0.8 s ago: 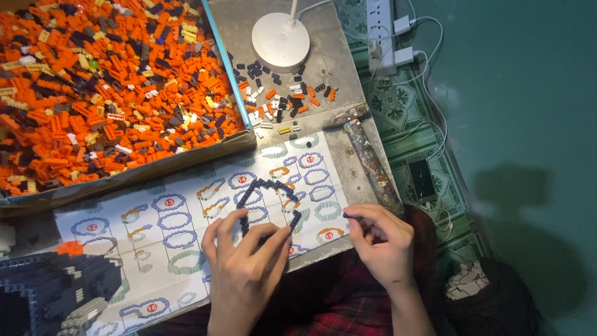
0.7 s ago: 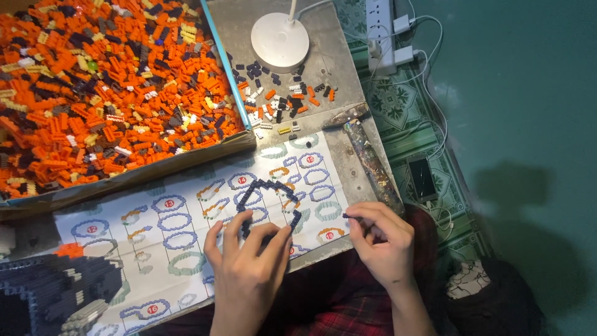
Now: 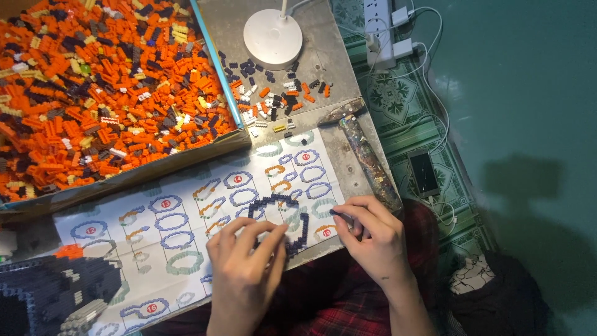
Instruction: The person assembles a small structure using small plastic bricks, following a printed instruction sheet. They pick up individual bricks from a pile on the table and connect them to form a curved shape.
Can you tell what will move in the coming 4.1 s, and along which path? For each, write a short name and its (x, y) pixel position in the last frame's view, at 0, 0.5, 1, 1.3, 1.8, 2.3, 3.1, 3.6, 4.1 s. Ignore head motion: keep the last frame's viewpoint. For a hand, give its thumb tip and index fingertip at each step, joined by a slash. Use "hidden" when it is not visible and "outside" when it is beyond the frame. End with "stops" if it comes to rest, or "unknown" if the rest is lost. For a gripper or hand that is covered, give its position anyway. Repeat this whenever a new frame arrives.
dark navy brick ring structure: (278, 226) (280, 225) (279, 225) (276, 223) (284, 207) (285, 206) (282, 202) stops
small dark navy brick: (333, 213) (333, 212) (334, 209) (332, 208) (336, 211) (334, 218) (306, 216) stops
left hand: (283, 243)/(282, 225) (292, 237)/(285, 218) (307, 249)/(291, 225) (302, 245)/(293, 230) (286, 247)/(289, 230) (299, 238)/(296, 232) (295, 233)/(296, 228) stops
right hand: (336, 217)/(336, 209) (337, 217)/(335, 209) (336, 216)/(337, 212) (338, 218)/(335, 211) (337, 223)/(337, 218) (332, 231)/(336, 225) (308, 226)/(310, 219) stops

